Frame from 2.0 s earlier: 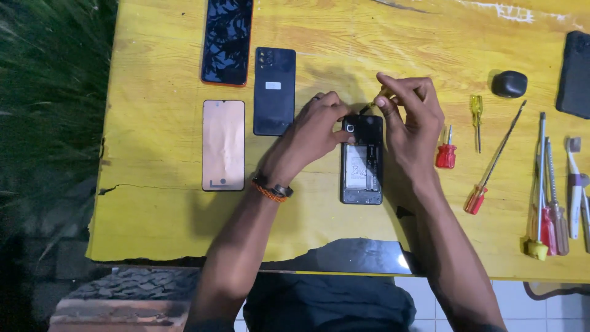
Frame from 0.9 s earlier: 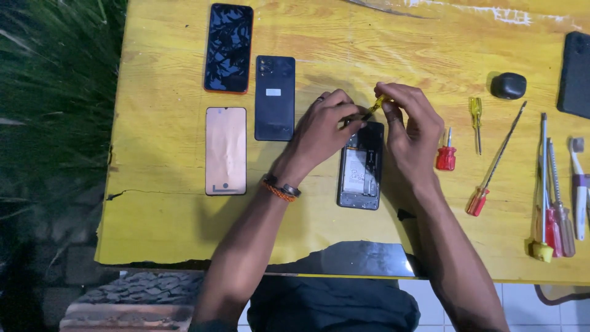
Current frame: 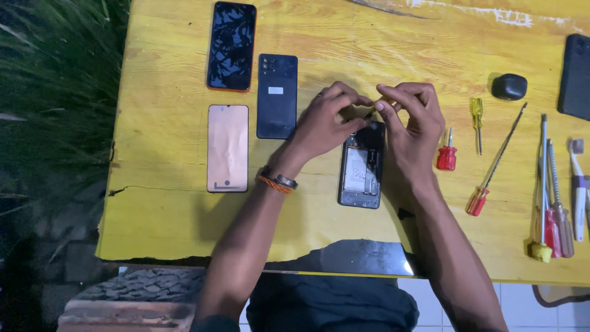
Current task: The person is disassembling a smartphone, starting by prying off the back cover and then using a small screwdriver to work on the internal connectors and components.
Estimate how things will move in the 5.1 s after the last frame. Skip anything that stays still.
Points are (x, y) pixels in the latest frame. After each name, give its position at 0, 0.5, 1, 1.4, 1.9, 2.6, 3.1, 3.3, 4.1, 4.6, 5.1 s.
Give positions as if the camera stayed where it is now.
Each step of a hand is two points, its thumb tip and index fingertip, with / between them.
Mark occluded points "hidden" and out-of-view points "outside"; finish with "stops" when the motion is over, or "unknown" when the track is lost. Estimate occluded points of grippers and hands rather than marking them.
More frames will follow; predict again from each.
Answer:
small yellow-handled screwdriver: (378, 105) (383, 103) (384, 103) (383, 103) (382, 102) (383, 104) (382, 102) (386, 101) (387, 103) (386, 102) (392, 104)
left hand: (367, 120)/(369, 108) (376, 112)/(374, 111) (379, 112)/(382, 108) (376, 113)/(382, 105) (376, 110)/(381, 109) (376, 117)/(378, 104) (376, 113)/(379, 106) (378, 115)/(375, 106) (379, 116)/(377, 105) (378, 111)/(377, 99) (359, 121)/(360, 120)
right hand: (382, 99)/(383, 84) (390, 100)/(385, 82) (388, 102)/(389, 79) (386, 101)/(393, 79) (390, 101)/(391, 76) (382, 100)/(394, 74) (385, 101)/(393, 73) (386, 101)/(390, 74) (390, 101)/(392, 78) (389, 99)/(395, 77) (404, 93)/(413, 73)

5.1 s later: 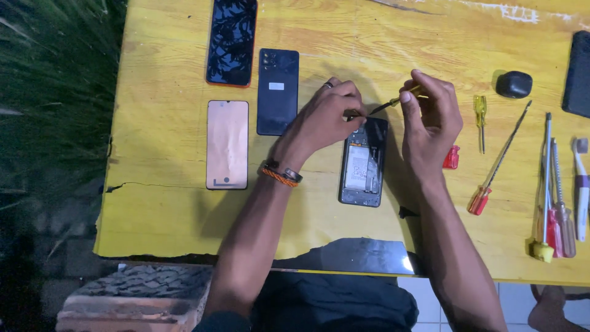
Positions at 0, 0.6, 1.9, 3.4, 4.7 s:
small yellow-handled screwdriver: (395, 101) (416, 100) (458, 99) (461, 101) (371, 104)
left hand: (361, 119)/(361, 118) (363, 117)/(355, 119) (347, 122)/(360, 120) (356, 122)/(362, 124) (346, 129)/(351, 117)
right hand: (406, 90)/(416, 70) (432, 87)/(444, 69) (478, 86)/(491, 69) (478, 88)/(492, 69) (377, 100)/(383, 79)

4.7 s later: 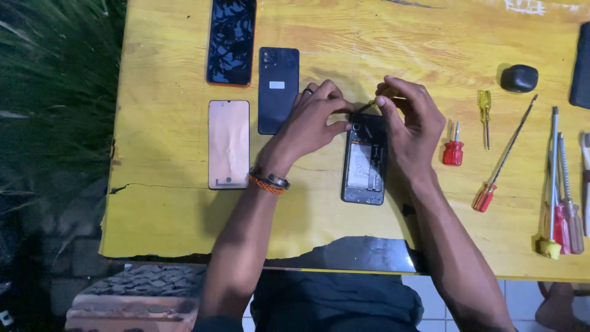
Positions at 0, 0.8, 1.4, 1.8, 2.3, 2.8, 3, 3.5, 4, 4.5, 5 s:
left hand: (349, 127)/(354, 115) (348, 129)/(348, 114) (348, 130)/(349, 116) (347, 132)/(349, 117) (348, 132)/(349, 118) (349, 130)/(351, 117) (349, 130)/(350, 117) (349, 133)/(348, 115) (349, 131)/(349, 114) (346, 123)/(349, 112) (368, 109)/(368, 109)
right hand: (380, 97)/(386, 76) (368, 94)/(379, 75) (378, 91)/(387, 73) (374, 89)/(390, 73) (376, 91)/(383, 72) (381, 91)/(387, 68) (380, 92)/(387, 69) (367, 95)/(372, 74) (375, 90)/(375, 71) (377, 91)/(368, 72) (380, 94)/(378, 69)

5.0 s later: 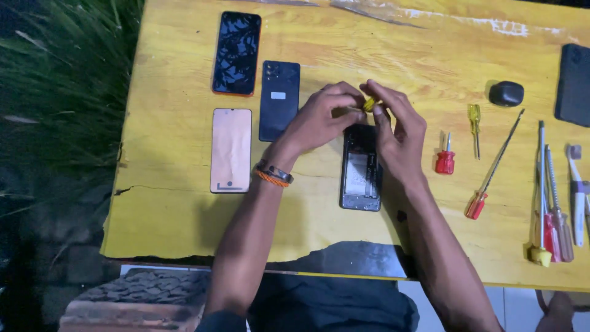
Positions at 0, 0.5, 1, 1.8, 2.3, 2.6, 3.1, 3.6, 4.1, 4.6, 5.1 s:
small yellow-handled screwdriver: (369, 106) (372, 106) (372, 103) (372, 103) (371, 103) (372, 106) (374, 108) (376, 105) (377, 108) (385, 108) (480, 93)
left hand: (364, 117)/(364, 117) (368, 115)/(371, 114) (366, 113)/(370, 112) (366, 117)/(369, 109) (367, 117)/(369, 109) (368, 122)/(368, 109) (371, 121)/(368, 112) (368, 118)/(370, 111) (360, 105)/(364, 98) (362, 126)/(363, 123) (406, 116)/(403, 112)
right hand: (375, 103)/(372, 80) (377, 102)/(374, 84) (378, 101)/(378, 78) (373, 103)/(382, 77) (373, 104)/(388, 74) (372, 105)/(382, 79) (372, 104)/(378, 82) (377, 103)/(382, 78) (383, 101)/(392, 77) (399, 97)/(409, 75) (512, 86)/(537, 64)

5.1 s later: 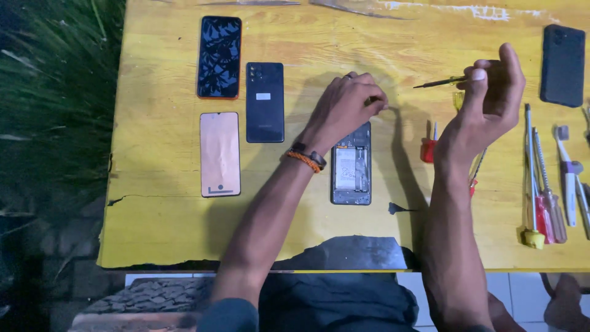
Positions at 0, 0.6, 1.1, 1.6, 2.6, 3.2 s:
small yellow-handled screwdriver: (452, 80) (386, 103) (351, 119) (349, 120) stops
left hand: (386, 109)/(383, 104) (330, 112)/(335, 107) (331, 122)/(334, 118) stops
right hand: (481, 71)/(502, 48) (396, 93)/(407, 72) (352, 118)/(354, 97) (349, 119)/(353, 99) (343, 119)/(347, 99) (346, 117)/(346, 95)

